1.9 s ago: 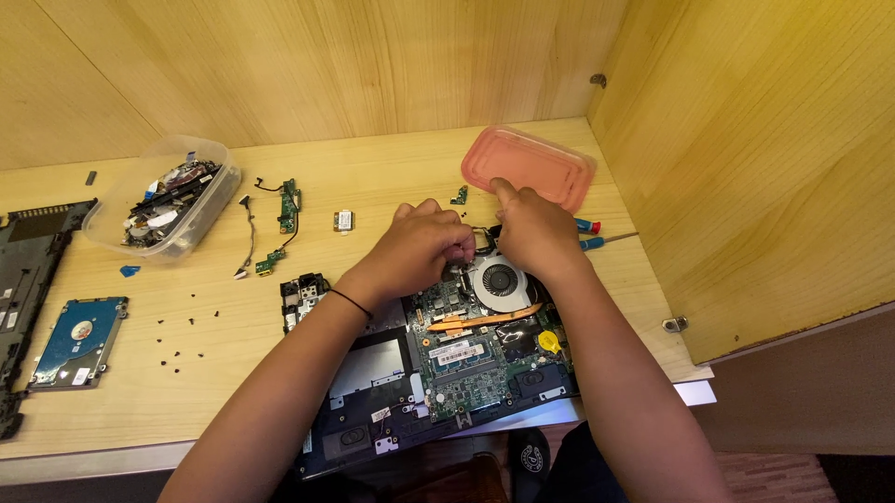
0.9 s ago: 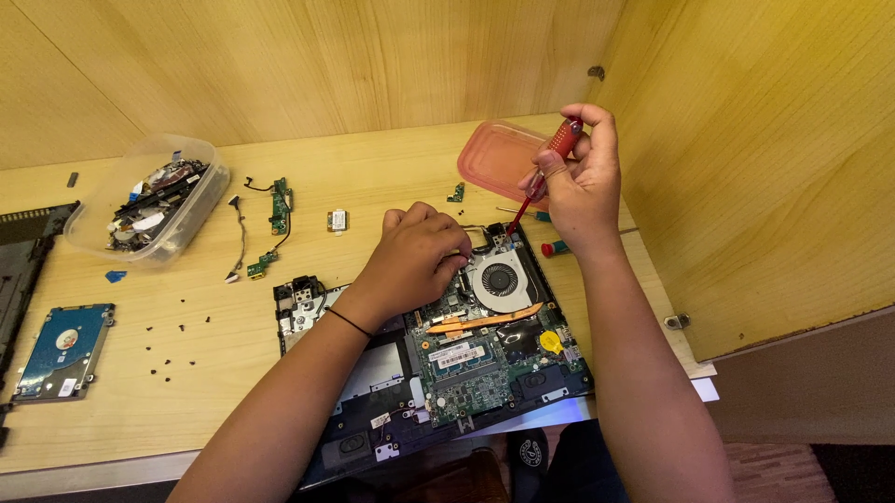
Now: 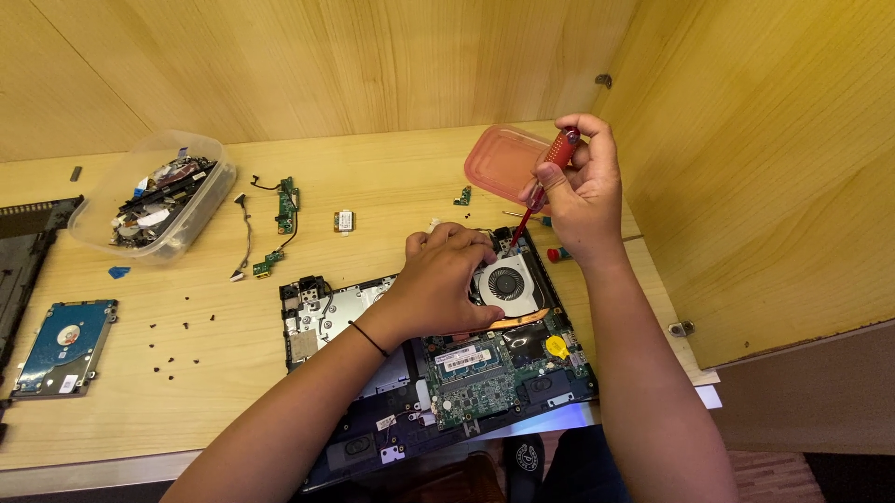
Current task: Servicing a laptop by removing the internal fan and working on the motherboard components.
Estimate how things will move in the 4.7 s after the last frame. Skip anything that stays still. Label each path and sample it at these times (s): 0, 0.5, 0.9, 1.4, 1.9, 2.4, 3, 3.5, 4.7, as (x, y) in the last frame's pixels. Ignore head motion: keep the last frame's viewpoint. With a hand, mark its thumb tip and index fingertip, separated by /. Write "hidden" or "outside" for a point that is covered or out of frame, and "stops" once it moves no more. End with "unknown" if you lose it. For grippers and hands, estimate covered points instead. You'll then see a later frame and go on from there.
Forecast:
red-handled screwdriver: (547, 179) (546, 181) (537, 205) (526, 222) (533, 222) (523, 213) (522, 217) (518, 219) (530, 210)
left hand: (496, 318)/(491, 265) (496, 325)/(494, 263) (504, 335)/(497, 262) (503, 267)/(509, 225) (530, 232)/(527, 236) (530, 237)/(533, 225) (532, 234)/(527, 222) (537, 238)/(516, 223) (507, 221)/(521, 191)
right hand: (543, 159)/(561, 126) (543, 161)/(561, 129) (519, 193)/(544, 197) (520, 200)/(549, 208) (524, 201)/(548, 204) (547, 230)/(524, 218) (520, 210)/(541, 200) (519, 198)/(539, 186) (534, 206)/(543, 194)

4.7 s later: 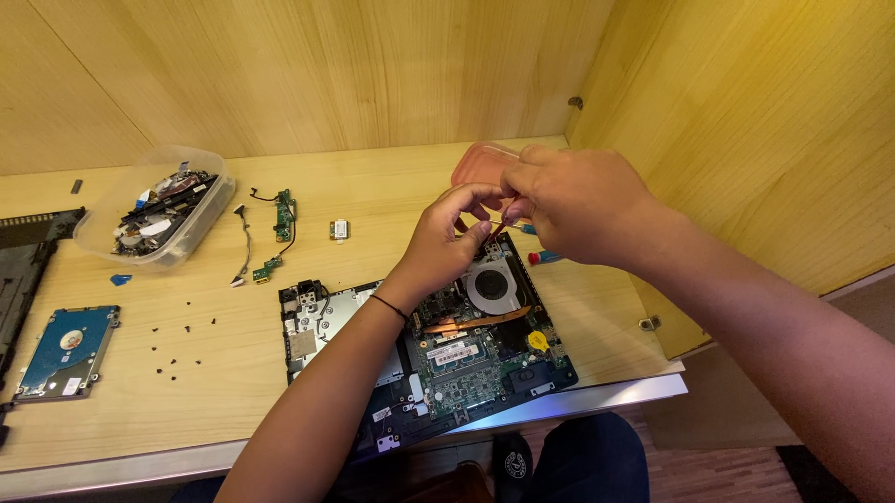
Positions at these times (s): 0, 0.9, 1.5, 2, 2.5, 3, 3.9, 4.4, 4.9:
red-handled screwdriver: (512, 214) (540, 191) (558, 238) (554, 242) (533, 260) (528, 268) (505, 271) (494, 285) (491, 283)
left hand: (492, 224)/(504, 198) (420, 222)/(418, 222) (388, 231)/(392, 235) (407, 210)/(412, 207) (470, 326)/(469, 321) (465, 332)/(464, 323) (471, 325)/(460, 316) (484, 295)/(496, 277) (511, 306)/(505, 300)
right hand: (515, 208)/(522, 198) (560, 179)/(566, 164) (589, 209)/(570, 211) (585, 212)/(582, 187) (564, 245)/(564, 205) (551, 263)/(552, 227) (498, 239)/(526, 249) (517, 275)/(506, 279) (496, 278)/(502, 275)

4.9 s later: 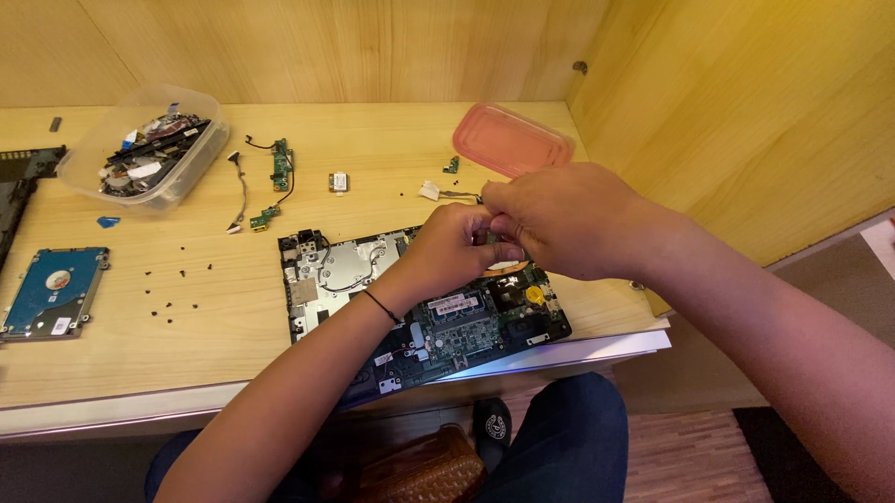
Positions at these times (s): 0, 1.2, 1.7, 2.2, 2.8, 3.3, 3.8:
red-handled screwdriver: (499, 232) (498, 235) (492, 234) (519, 213) (553, 189) (580, 260) (577, 268)
left hand: (517, 257)/(511, 250) (502, 249)/(502, 238) (509, 256)/(505, 241) (467, 232)/(475, 214) (404, 201)/(405, 198) (399, 197)/(400, 194) (486, 278)/(489, 263)
right hand: (506, 224)/(512, 223) (520, 229)/(498, 218) (500, 242)/(504, 220) (533, 180)/(543, 188) (600, 153)/(589, 170) (633, 252)/(615, 251) (634, 255)/(619, 254)

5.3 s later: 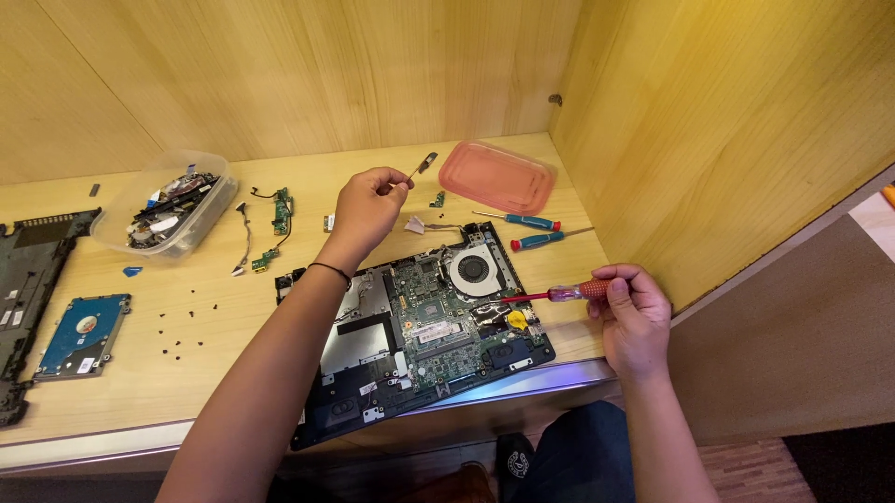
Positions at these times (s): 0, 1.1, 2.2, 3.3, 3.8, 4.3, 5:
red-handled screwdriver: (564, 293) (564, 304) (560, 303) (548, 273) stops
silver laptop cooling fan: (474, 270) (484, 274) (431, 234) (439, 269) (426, 295) (406, 294) (404, 298)
copper heat pipe with heatsink: (422, 166) (385, 201) stops
left hand: (403, 189)/(411, 185) (473, 300)/(498, 265) (424, 252)/(443, 220) (429, 269)/(440, 254) (400, 286)/(412, 281) (384, 275)/(391, 284) (388, 276)/(393, 286)
right hand: (616, 277)/(600, 276) (613, 280)/(598, 280) (609, 278)/(595, 278) (563, 290)/(560, 286) (456, 285)/(448, 276) (445, 281)/(445, 279) (446, 289)/(445, 282)

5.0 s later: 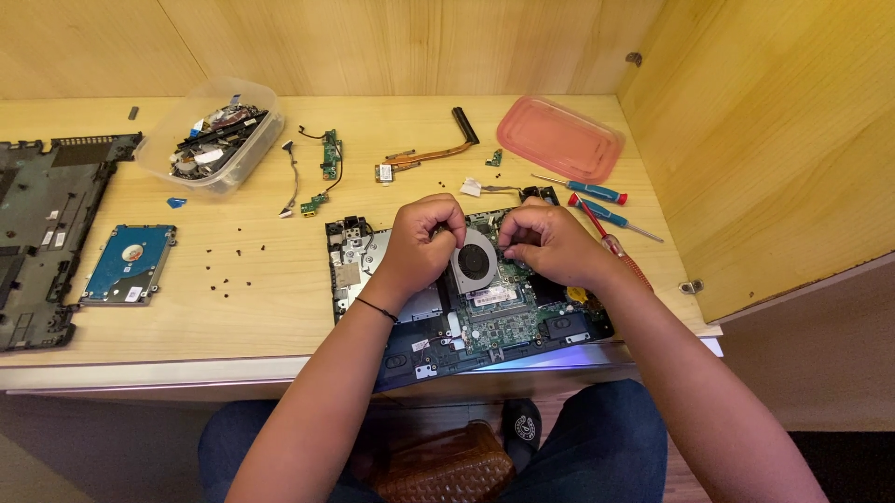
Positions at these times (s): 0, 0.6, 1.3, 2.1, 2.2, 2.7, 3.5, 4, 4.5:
red-handled screwdriver: (613, 246) (613, 246) (613, 246) (619, 250) (619, 249) (641, 258) (637, 260) (630, 263) (626, 265)
silver laptop cooling fan: (474, 261) (479, 267) (468, 236) (378, 111) (376, 113) (395, 125) stops
left hand: (452, 236)/(458, 247) (459, 239)/(465, 252) (435, 216)/(456, 203) (339, 113)/(334, 94) (339, 118)/(332, 98) (375, 111)/(377, 94) (456, 231)/(470, 220) (476, 241)/(502, 216) (467, 235)/(491, 208)
right hand: (503, 255)/(504, 248) (501, 241)/(501, 243) (508, 232)/(502, 217) (633, 284)/(634, 265) (628, 281)/(635, 256) (661, 284)/(662, 252) (658, 288)/(661, 268) (652, 287)/(655, 270) (650, 288)/(653, 273)

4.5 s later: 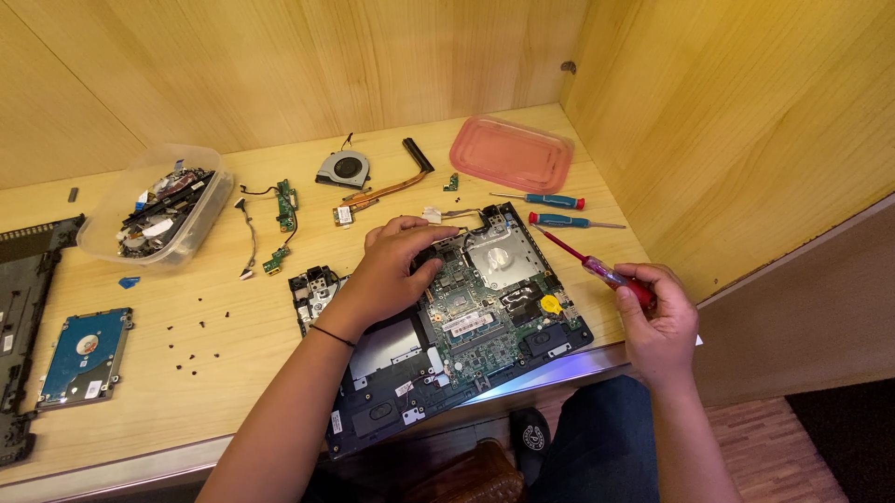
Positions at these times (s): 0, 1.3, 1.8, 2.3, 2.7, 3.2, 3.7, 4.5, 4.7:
red-handled screwdriver: (594, 267) (631, 294) (617, 319) (603, 312) (643, 305) (624, 298) (591, 287) (577, 299) (575, 309)
left hand: (435, 265)/(454, 234) (429, 272)/(446, 256) (426, 416)/(435, 377) (430, 401)/(418, 401) (422, 395)/(408, 392) (422, 392)/(411, 390) (421, 394)/(410, 389) (413, 395)/(405, 390) (412, 398)/(405, 393)
right hand: (621, 287)/(621, 272) (666, 295)/(685, 265) (653, 309)/(663, 269) (618, 305)/(676, 250) (650, 292)/(707, 259) (623, 293)/(667, 261) (583, 257)/(624, 274) (612, 289)/(619, 291) (629, 302)/(580, 324)

